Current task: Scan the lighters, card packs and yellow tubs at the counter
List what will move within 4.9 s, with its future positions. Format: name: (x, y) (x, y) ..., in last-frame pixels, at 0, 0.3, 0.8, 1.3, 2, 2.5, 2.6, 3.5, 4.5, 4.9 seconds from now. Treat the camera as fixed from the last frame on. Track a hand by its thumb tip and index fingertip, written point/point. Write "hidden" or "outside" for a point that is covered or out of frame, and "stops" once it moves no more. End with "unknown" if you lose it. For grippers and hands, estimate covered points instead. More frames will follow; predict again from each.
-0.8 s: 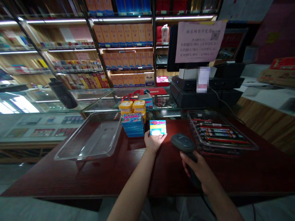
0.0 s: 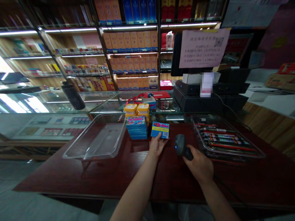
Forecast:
black handheld barcode scanner: (182, 147) (182, 148) (181, 150) (181, 150) (181, 151) (181, 152) (181, 153) (198, 156) (214, 165) (217, 168)
blue card pack: (160, 130) (156, 122) (135, 120) (136, 121) (135, 118) stops
large clear plastic tray: (99, 137) (99, 137) (99, 137) (99, 137) (99, 138) (97, 143) (96, 143) (98, 141) stops
clear tray full of lighters: (223, 136) (223, 136) (223, 136) (223, 136) (223, 136) (223, 136) (223, 136) (223, 136) (222, 134) (210, 133)
left hand: (162, 133)/(159, 129) (159, 125)/(155, 120) (132, 123)/(136, 119) (138, 125)/(137, 122) (124, 139)/(120, 133) (116, 151)/(119, 142) (118, 149)/(120, 140) (195, 142)/(201, 132) (203, 147)/(202, 144) (183, 129)/(185, 126)
right hand: (186, 154)/(187, 147) (186, 155)/(187, 148) (185, 156)/(185, 149) (184, 157)/(185, 151) (184, 158)/(185, 151) (183, 158)/(185, 152) (184, 158)/(185, 152) (200, 165)/(203, 154) (213, 174)/(219, 162) (217, 180)/(223, 167)

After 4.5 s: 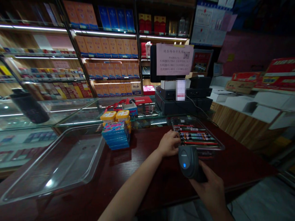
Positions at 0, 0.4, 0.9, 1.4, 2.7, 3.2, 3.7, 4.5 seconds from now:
black handheld barcode scanner: (190, 164) (193, 167) (193, 163) (183, 154) (175, 156) (172, 159) (165, 160) (164, 156)
clear tray full of lighters: (195, 134) (187, 134) (190, 134) (185, 128) stops
slim red patterned lighter: hidden hidden hidden hidden (172, 124) (147, 140) stops
left hand: (182, 149)/(181, 146) (163, 134)/(165, 130) (180, 152)/(178, 143) (172, 141)/(171, 132) (174, 120)/(176, 116) (145, 145)/(142, 142) (144, 145)/(143, 143) (141, 145)/(141, 143)
right hand: (190, 173)/(194, 161) (193, 178)/(197, 164) (193, 173)/(196, 161) (188, 161)/(186, 151) (182, 162)/(180, 154) (176, 166)/(176, 157) (164, 171)/(165, 164) (168, 163)/(168, 154)

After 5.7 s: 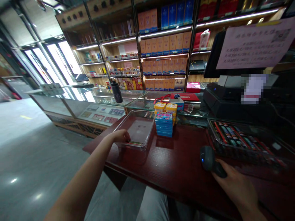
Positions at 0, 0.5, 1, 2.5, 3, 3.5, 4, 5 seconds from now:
black handheld barcode scanner: (210, 161) (209, 161) (210, 161) (209, 159) (217, 157) (225, 161) (225, 160) (220, 157)
slim black patterned lighter: hidden hidden hidden hidden hidden hidden (237, 130) (194, 133)
left hand: (126, 144)/(130, 141) (133, 143)/(135, 142) (149, 139)/(153, 137) (155, 136)/(157, 128) (184, 124)/(186, 121) (228, 132)/(233, 133) (230, 132)/(237, 136) (190, 139)/(186, 136)
right hand: (215, 170)/(214, 161) (214, 168)/(214, 161) (214, 169)/(215, 161) (214, 166)/(215, 159) (224, 166)/(224, 156) (232, 169)/(233, 159) (233, 170)/(233, 159) (218, 167)/(221, 160)

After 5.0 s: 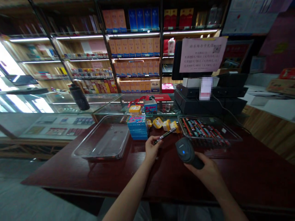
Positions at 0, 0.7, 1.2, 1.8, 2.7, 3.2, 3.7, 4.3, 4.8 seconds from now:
black handheld barcode scanner: (187, 153) (177, 155) (180, 152) (184, 155) stops
slim black patterned lighter: (165, 135) (162, 136) (162, 136) (103, 124) (104, 154) (107, 148) stops
slim dark and orange lighter: hidden hidden hidden hidden hidden hidden hidden (194, 125) (167, 129)
left hand: (163, 141)/(160, 139) (159, 141)/(155, 141) (159, 141)/(157, 138) (99, 133)/(94, 129) (104, 152)/(110, 150) (142, 126)/(146, 124) (187, 127)/(194, 129) (192, 126)/(197, 126) (165, 136)/(159, 134)
right hand: (186, 162)/(189, 155) (173, 166)/(176, 163) (182, 161)/(184, 153) (187, 162)/(188, 153) (185, 163)/(188, 154) (187, 161)/(188, 152) stops

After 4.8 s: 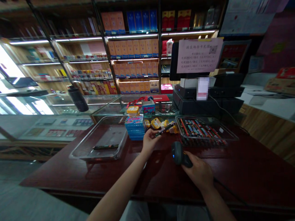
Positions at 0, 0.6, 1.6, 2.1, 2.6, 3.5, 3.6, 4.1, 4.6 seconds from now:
slim dark and orange lighter: (164, 130) (158, 139) (157, 139) (137, 135) (100, 150) (107, 146) stops
left hand: (162, 136)/(157, 135) (156, 146)/(152, 145) (155, 145)/(151, 144) (129, 138)/(125, 135) (89, 145)/(90, 144) (114, 139)/(119, 137) (123, 137)/(129, 133) (178, 132)/(182, 132) (188, 131)/(190, 133)
right hand: (184, 161)/(184, 152) (173, 165)/(176, 157) (175, 165)/(177, 158) (179, 164)/(180, 155) (178, 166)/(181, 156) (179, 165)/(181, 156) (180, 165)/(181, 156) (181, 162)/(181, 154) (181, 162)/(181, 155)

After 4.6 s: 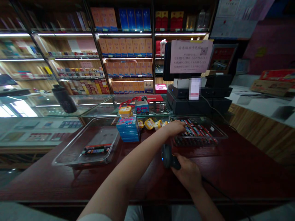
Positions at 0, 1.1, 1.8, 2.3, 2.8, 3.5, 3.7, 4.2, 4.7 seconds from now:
black handheld barcode scanner: (169, 158) (166, 161) (165, 167) (163, 168) (163, 161) (163, 164) (163, 163) (163, 163) (165, 159)
slim dark lighter with white label: (182, 128) (141, 151) (141, 153) (140, 152) (132, 153) (87, 158) (89, 163) (91, 161) (91, 161)
left hand: (181, 131)/(182, 133) (138, 158)/(134, 158) (138, 158)/(134, 157) (138, 157)/(134, 156) (130, 154)/(127, 151) (79, 157)/(82, 155) (81, 161)/(86, 158) (95, 153)/(99, 151) (154, 139)/(159, 140)
right hand: (174, 163)/(175, 156) (167, 171)/(168, 161) (161, 178)/(165, 176) (161, 179)/(164, 170) (169, 167)/(168, 157) (167, 169)/(167, 159) (167, 170)/(167, 159) (168, 169)/(167, 160) (170, 166)/(169, 156)

